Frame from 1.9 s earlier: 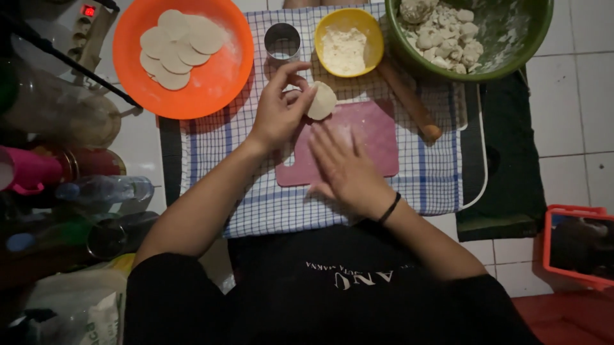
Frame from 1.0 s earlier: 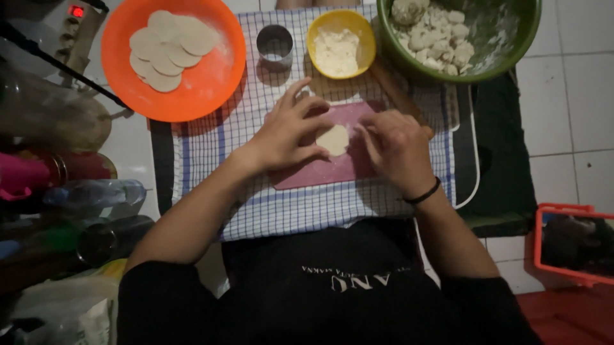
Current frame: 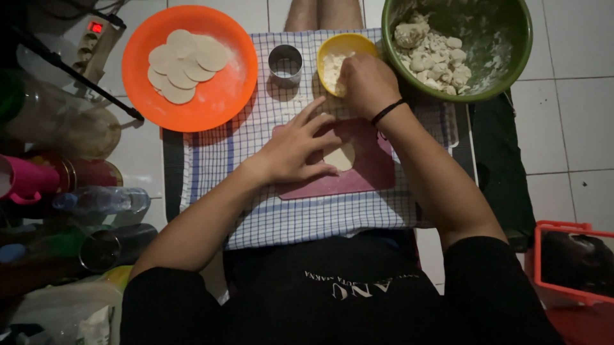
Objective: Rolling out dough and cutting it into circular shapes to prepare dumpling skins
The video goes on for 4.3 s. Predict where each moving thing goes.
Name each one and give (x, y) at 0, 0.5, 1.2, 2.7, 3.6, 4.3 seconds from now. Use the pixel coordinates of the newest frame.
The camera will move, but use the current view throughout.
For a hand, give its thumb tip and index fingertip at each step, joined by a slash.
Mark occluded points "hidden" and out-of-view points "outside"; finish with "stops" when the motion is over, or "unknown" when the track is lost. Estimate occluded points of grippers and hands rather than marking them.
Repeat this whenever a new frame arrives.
left hand: (337, 172)/(338, 143) (337, 168)/(337, 141) (331, 137)/(334, 126) (350, 172)/(359, 149) (344, 171)/(349, 156) (345, 168)/(356, 154)
right hand: (349, 88)/(349, 84) (346, 78)/(352, 82) (370, 128)/(375, 130) (382, 150)/(374, 157) (410, 151)/(416, 132) (412, 143)/(420, 130)

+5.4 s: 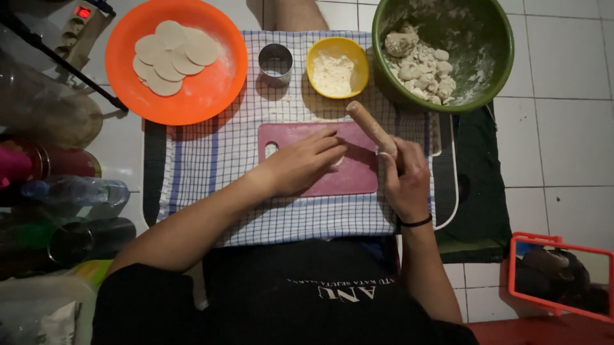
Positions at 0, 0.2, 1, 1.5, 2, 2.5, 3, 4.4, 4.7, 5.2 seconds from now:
flat piece of dough: (336, 158) (331, 161) (319, 147) stops
wooden rolling pin: (377, 134) (377, 134) (323, 152) (319, 156) (320, 147) (322, 134) (323, 147) (325, 162) (325, 140) (332, 163)
left hand: (337, 170)/(346, 149) (334, 170)/(340, 152) (289, 153)/(295, 127) (303, 175)/(302, 145) (319, 169)/(301, 129) (320, 142)/(304, 102) (320, 170)/(308, 127) (319, 203)/(311, 159) (328, 150)/(312, 107) (325, 200)/(315, 154)
right hand: (378, 153)/(388, 139) (380, 150)/(388, 136) (343, 162)/(346, 148) (320, 170)/(337, 139) (317, 165)/(345, 119) (328, 134)/(353, 100) (325, 162)/(347, 121) (329, 199)/(350, 152) (334, 141)/(356, 110) (332, 190)/(354, 148)

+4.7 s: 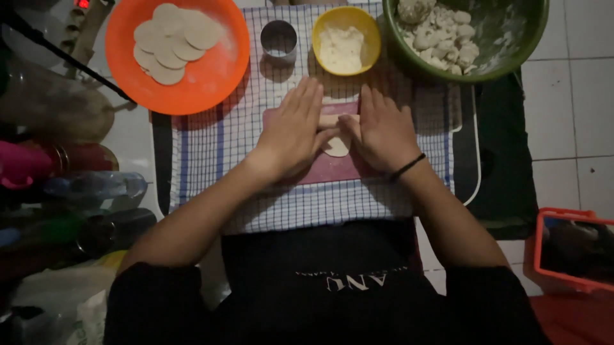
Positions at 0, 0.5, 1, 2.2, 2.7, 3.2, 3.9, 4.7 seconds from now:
wooden rolling pin: (335, 121) (342, 145) (341, 139) (389, 112) (383, 113) (382, 112) (339, 138) (331, 139)
left hand: (338, 131)/(320, 86) (337, 183)/(325, 136) (342, 168)/(323, 120) (350, 162)/(343, 110) (334, 158)/(347, 124) (340, 154)/(349, 121) (310, 146)/(308, 139) (323, 158)/(307, 115)
right hand: (344, 121)/(366, 87) (343, 172)/(365, 127) (346, 155)/(365, 113) (386, 133)/(399, 119) (383, 132)/(393, 119) (381, 131)/(392, 119) (358, 148)/(364, 132) (339, 148)/(358, 106)

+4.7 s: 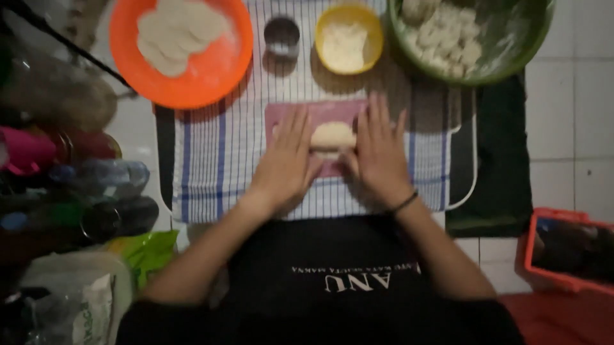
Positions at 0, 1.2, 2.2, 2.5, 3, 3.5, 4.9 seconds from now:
wooden rolling pin: (333, 141) (330, 137) (336, 145) (336, 138) (337, 146) (339, 157) (341, 156)
left hand: (324, 159)/(309, 117) (323, 147)/(313, 114) (324, 150)/(316, 119) (326, 143)/(315, 110) (328, 165)/(314, 127) (331, 178)/(315, 140) (332, 177)/(317, 141)
right hand: (340, 149)/(361, 109) (338, 145)/(356, 109) (342, 151)/(360, 115) (344, 143)/(363, 106) (341, 159)/(363, 120) (341, 171)/(367, 134) (344, 172)/(371, 136)

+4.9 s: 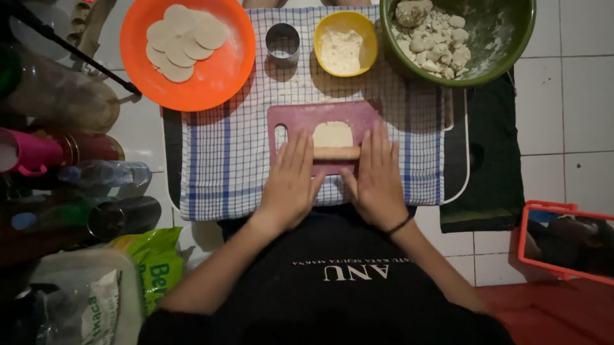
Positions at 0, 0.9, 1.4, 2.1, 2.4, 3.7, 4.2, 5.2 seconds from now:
wooden rolling pin: (337, 153) (333, 136) (338, 151) (340, 154) (335, 120) (335, 138) (339, 152) (332, 132)
left hand: (328, 174)/(313, 139) (323, 141)/(312, 107) (330, 176)/(316, 139) (332, 177)/(319, 141) (330, 109)/(312, 76) (329, 143)/(318, 105) (331, 176)/(318, 138) (332, 141)/(317, 102)
right hand: (340, 168)/(365, 132) (340, 132)/(363, 98) (339, 166)/(367, 129) (342, 165)/(368, 128) (341, 104)/(365, 77) (346, 134)/(365, 100) (342, 168)/(365, 129) (339, 128)/(360, 92)

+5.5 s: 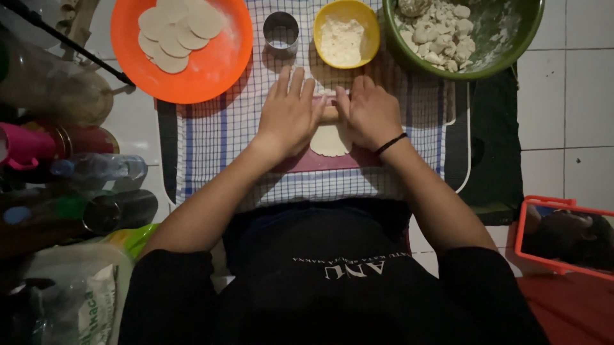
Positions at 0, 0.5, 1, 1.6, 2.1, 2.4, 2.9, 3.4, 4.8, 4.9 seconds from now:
wooden rolling pin: (330, 114) (330, 126) (330, 129) (333, 146) (333, 139) (337, 147) (336, 147) (335, 143) (397, 105) (396, 102)
left hand: (327, 101)/(310, 80) (328, 128)/(313, 92) (328, 128)/(312, 93) (329, 168)/(314, 130) (330, 152)/(312, 114) (332, 163)/(318, 124) (333, 155)/(317, 118) (297, 144)/(287, 116) (297, 98)/(287, 67) (296, 96)/(280, 79)
right hand: (334, 96)/(357, 94) (338, 114)/(364, 81) (334, 120)/(360, 87) (335, 160)/(359, 125) (332, 144)/(359, 105) (337, 154)/(364, 117) (337, 154)/(362, 120) (354, 152)/(357, 139) (404, 131)/(413, 114) (403, 131)/(413, 112)

